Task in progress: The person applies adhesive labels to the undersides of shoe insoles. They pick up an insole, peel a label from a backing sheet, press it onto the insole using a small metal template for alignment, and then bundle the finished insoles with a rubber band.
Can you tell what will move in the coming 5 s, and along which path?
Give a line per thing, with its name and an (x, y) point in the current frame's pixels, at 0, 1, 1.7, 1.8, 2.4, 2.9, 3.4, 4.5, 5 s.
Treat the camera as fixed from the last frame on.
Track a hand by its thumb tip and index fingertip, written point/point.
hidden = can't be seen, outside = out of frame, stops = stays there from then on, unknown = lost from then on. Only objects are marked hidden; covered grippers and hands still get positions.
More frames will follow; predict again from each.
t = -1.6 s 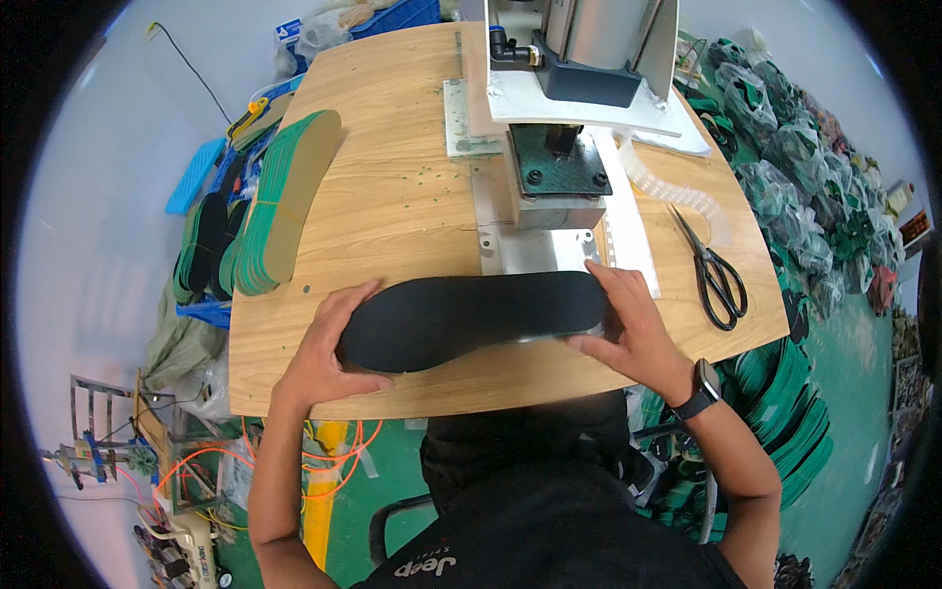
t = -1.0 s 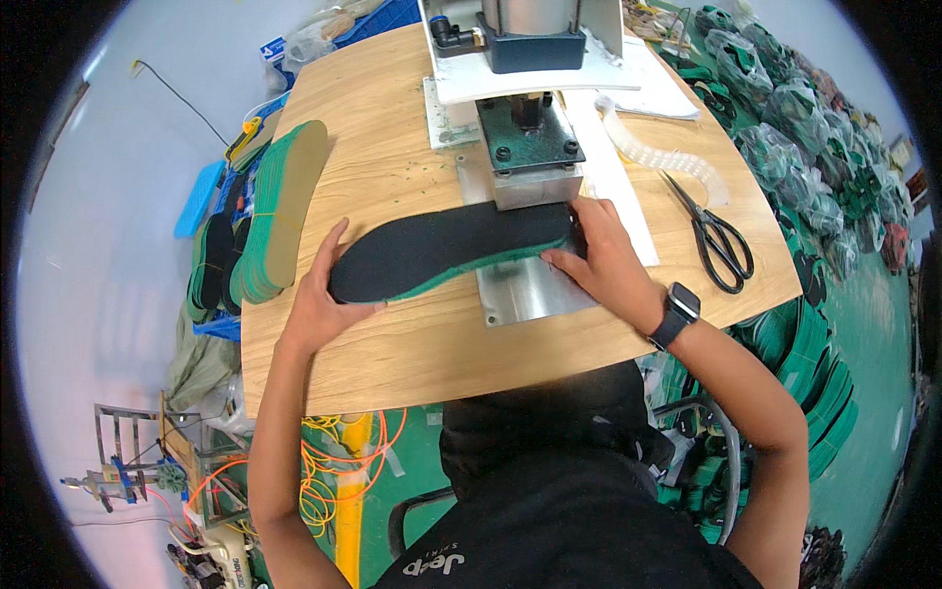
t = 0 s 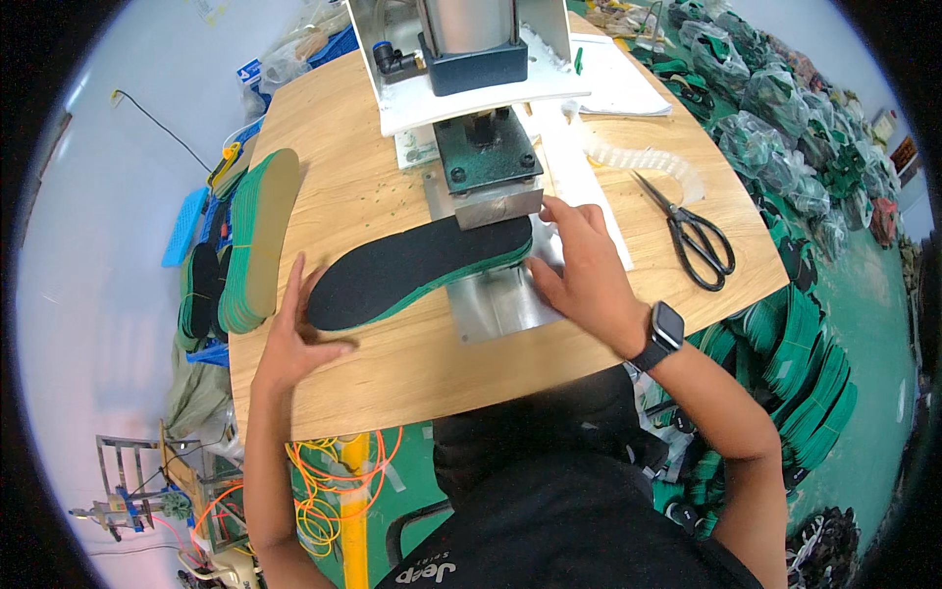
clear label strip: (642, 159) (604, 362) (557, 369) (560, 356) (575, 379) (597, 371) (555, 371) (557, 409) (636, 447)
black scissors: (687, 231) (687, 231) (682, 225) (676, 243) (626, 324) (662, 314) (644, 412) (641, 435) (690, 219)
left hand: (354, 351)/(303, 255) (616, 311)/(621, 326) (564, 360)/(579, 358) (567, 355)/(584, 354) (570, 398)/(589, 395) (583, 379)/(594, 379) (541, 363)/(548, 363) (563, 397)/(560, 401) (624, 439)/(621, 435)
right hand: (541, 261)/(546, 208) (638, 388)/(640, 386) (694, 258)/(707, 229) (697, 275)/(706, 233) (614, 358)/(615, 315) (620, 341)/(652, 296) (647, 474)/(623, 391) (635, 481)/(625, 428) (693, 239)/(705, 208)

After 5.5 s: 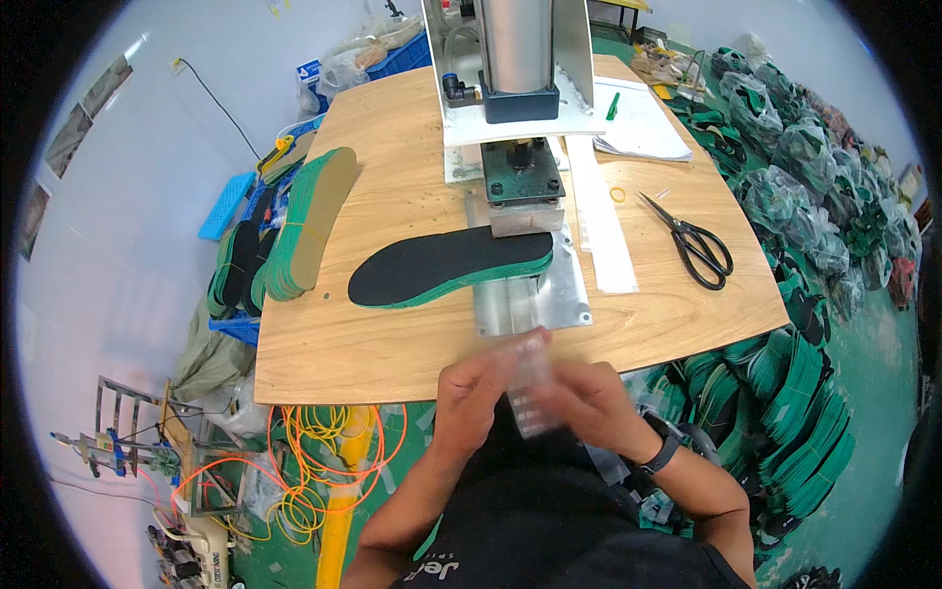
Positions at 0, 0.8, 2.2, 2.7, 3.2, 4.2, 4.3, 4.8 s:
clear label strip: (528, 383) (537, 307) (537, 312) (554, 320) (547, 330) (535, 321) (533, 320) (579, 320)
left hand: (504, 357)/(533, 342) (471, 275)/(457, 221) (464, 272)/(462, 244) (424, 255)/(432, 245) (436, 259)/(433, 252) (472, 279)/(464, 226) (476, 286)/(466, 227) (452, 255)/(453, 207)
right hand: (536, 389)/(532, 395) (541, 278)/(534, 294) (547, 274)/(541, 290) (578, 254)/(570, 268) (572, 259)/(559, 270) (543, 262)/(540, 287) (546, 261)/(542, 288) (600, 260)/(585, 275)

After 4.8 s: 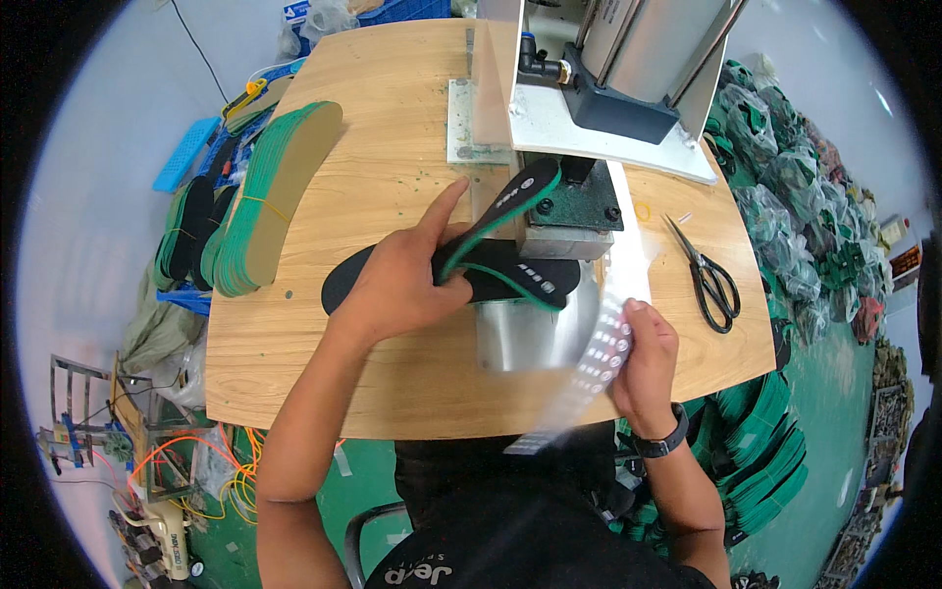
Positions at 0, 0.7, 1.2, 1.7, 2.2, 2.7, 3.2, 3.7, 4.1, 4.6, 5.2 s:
stack of black and green insoles: (456, 262) (459, 264) (475, 276) (466, 259) (431, 258) (453, 259) (475, 274) (452, 260) (435, 256) (451, 268) (469, 268)
clear label strip: (596, 361) (552, 352) (550, 362) (572, 367) (554, 358) (551, 356) (546, 363) (579, 366) (543, 357) (539, 361) (537, 365)
left hand: (459, 271)/(465, 204) (451, 246)/(446, 249) (484, 305)/(479, 230) (460, 280)/(467, 229) (417, 240)/(420, 242) (455, 275)/(452, 229) (480, 308)/(472, 227) (446, 265)/(455, 223) (435, 251)/(441, 226) (460, 286)/(459, 218) (474, 302)/(468, 214)
right hand: (629, 297)/(610, 311) (562, 294)/(555, 321) (562, 296)/(554, 323) (583, 317)/(572, 341) (562, 295)/(554, 319) (563, 290)/(552, 317) (584, 288)/(561, 324) (608, 309)/(591, 326) (558, 306)/(554, 332) (554, 305)/(552, 336) (566, 299)/(557, 331)

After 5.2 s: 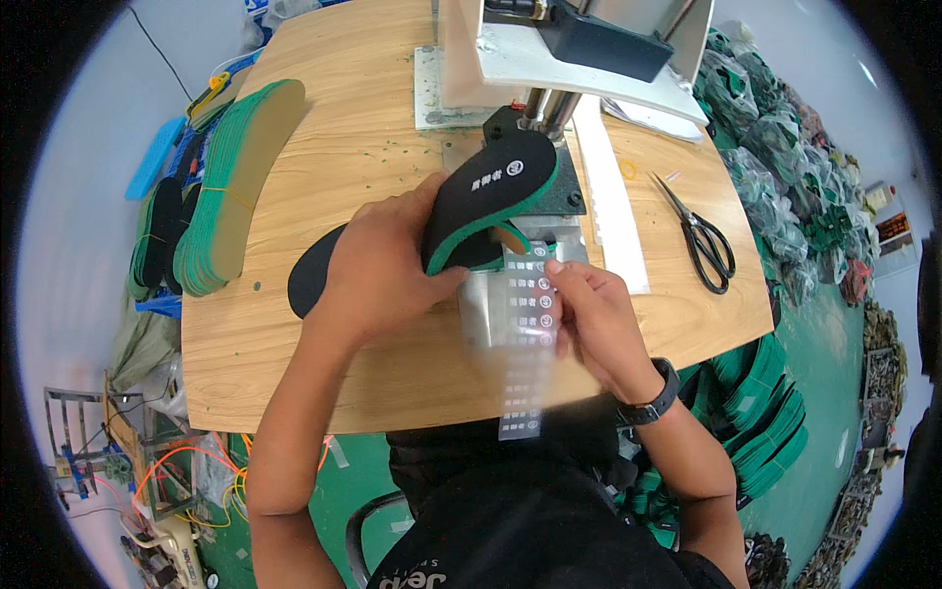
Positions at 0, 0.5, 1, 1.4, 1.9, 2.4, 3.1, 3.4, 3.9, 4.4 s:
stack of black and green insoles: (447, 236) (443, 242) (450, 237) (417, 224) (405, 227) (415, 222) (452, 243) (404, 213) (398, 223) (397, 218)
clear label strip: (528, 336) (532, 330) (527, 339) (557, 315) (532, 328) (529, 331) (560, 316) (539, 314) (534, 324) (530, 327)
left hand: (455, 272)/(443, 178) (452, 268)/(445, 186) (453, 270)/(446, 191) (415, 230)/(411, 180) (392, 223)/(394, 203) (415, 241)/(410, 186) (440, 268)/(435, 182) (394, 228)/(395, 186) (394, 234)/(401, 191) (401, 240)/(402, 188)
right hand: (554, 262)/(548, 298) (548, 273)/(547, 304) (544, 271)/(538, 296) (588, 256)/(571, 276) (546, 267)/(548, 301) (542, 260)/(543, 299) (576, 273)/(564, 293) (551, 267)/(550, 298) (541, 268)/(547, 303) (539, 268)/(547, 307)

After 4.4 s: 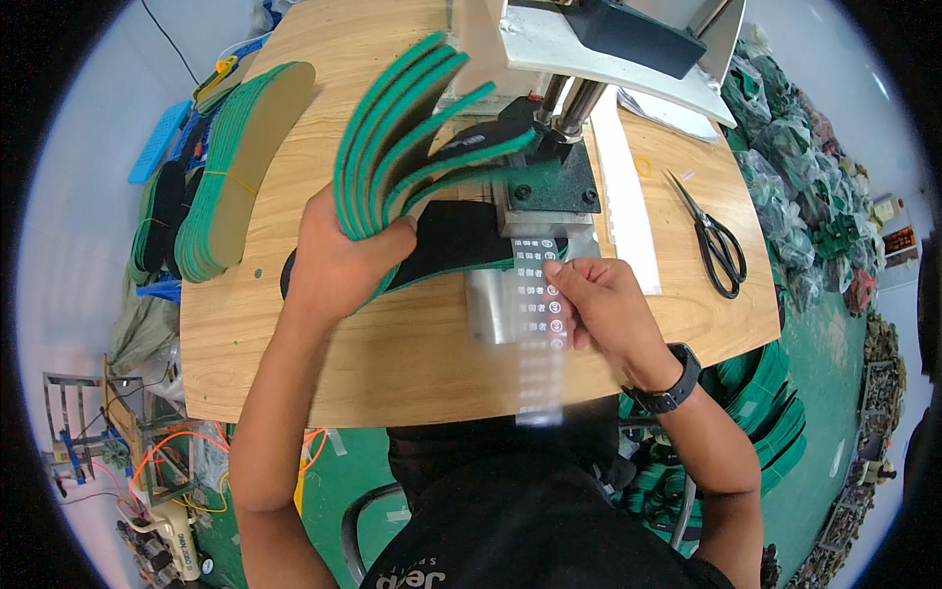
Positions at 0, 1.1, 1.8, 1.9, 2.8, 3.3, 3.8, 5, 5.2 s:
stack of black and green insoles: (405, 206) (395, 209) (404, 206) (431, 217) (385, 204) (403, 203) (444, 221) (386, 205) (396, 201)
clear label strip: (539, 324) (533, 303) (536, 321) (534, 322) (547, 294) (541, 309) (537, 307) stops
left hand: (408, 229)/(410, 175) (396, 217)/(396, 166) (415, 237)/(400, 172) (432, 252)/(411, 169) (386, 219)/(378, 185) (393, 219)/(384, 166) (441, 268)/(423, 159) (381, 217)/(369, 160) (380, 221)/(368, 159)

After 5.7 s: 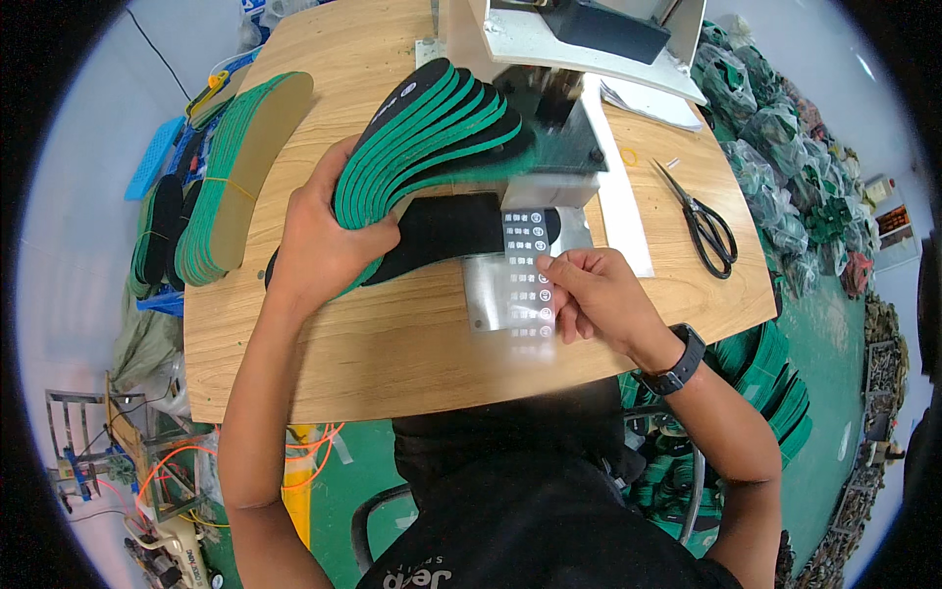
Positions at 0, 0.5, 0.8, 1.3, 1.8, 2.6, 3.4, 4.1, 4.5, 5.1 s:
stack of black and green insoles: (397, 199) (398, 193) (400, 205) (387, 279) (367, 352) (754, 188) (762, 221) stops
clear label strip: (528, 283) (528, 289) (531, 283) (571, 332) (647, 303) stops
stack of tan and green insoles: (238, 177) (238, 177) (238, 177) (238, 177) (238, 177) (254, 155) (205, 286) (454, 366) (366, 345) (496, 535)
left hand: (387, 220)/(376, 149) (391, 222)/(382, 151) (394, 235)/(381, 164) (361, 299)/(330, 241) (326, 422)/(272, 311) (247, 178)/(204, 165) (175, 303)/(203, 255) (408, 365)/(428, 329) (289, 381)/(327, 310) (523, 504)/(536, 485)
right hand: (543, 259)/(549, 292) (543, 263)/(551, 296) (552, 265)/(559, 295) (592, 335)/(594, 315) (411, 397)/(406, 322) (755, 211)/(779, 199) (725, 216)/(739, 165) (540, 462)/(554, 448) (567, 530)/(528, 526) (583, 540)/(496, 489)

